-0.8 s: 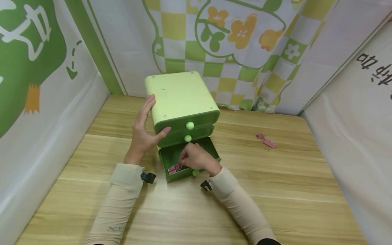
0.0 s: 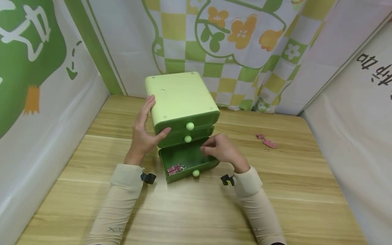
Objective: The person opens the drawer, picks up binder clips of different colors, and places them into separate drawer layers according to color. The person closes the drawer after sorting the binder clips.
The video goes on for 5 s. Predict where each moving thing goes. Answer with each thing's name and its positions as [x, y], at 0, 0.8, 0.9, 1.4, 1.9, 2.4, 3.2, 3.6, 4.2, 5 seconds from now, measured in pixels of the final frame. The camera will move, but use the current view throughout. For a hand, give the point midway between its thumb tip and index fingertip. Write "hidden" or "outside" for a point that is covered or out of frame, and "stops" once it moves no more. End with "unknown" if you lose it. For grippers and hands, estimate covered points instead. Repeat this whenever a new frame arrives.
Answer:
small pink binder clip: [260, 137] [260, 137] [260, 137] [260, 136] [251, 139] [240, 137] [221, 142] [207, 151] [187, 163] [184, 166]
right hand: [196, 149] [252, 129] [256, 128] [258, 132] [248, 135] [237, 133] [219, 137] [205, 145] [185, 156] [184, 156]

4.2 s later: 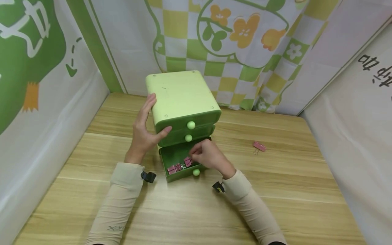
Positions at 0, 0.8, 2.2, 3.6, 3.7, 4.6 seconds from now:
large pink binder clip: [259, 146] [259, 146] [260, 147] [231, 144] [228, 144] [203, 153]
right hand: [185, 156] [184, 156] [259, 144] [233, 138] [231, 137] [204, 145]

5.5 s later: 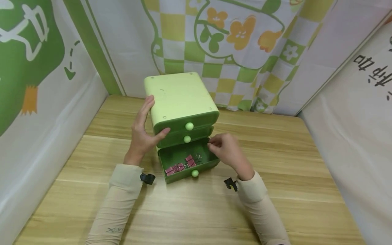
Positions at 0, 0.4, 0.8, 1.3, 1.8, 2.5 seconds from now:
small pink binder clip: [181, 167] [181, 167] [181, 167] [178, 163] [176, 152] hidden
large pink binder clip: [190, 161] [190, 161] [190, 161] [188, 158] [186, 149] hidden
green drawer with round knob: [188, 161] [188, 161] [189, 161] [187, 158] [186, 153] [184, 150]
right hand: [202, 145] [196, 173] [192, 178] [189, 174] [187, 165] [185, 157]

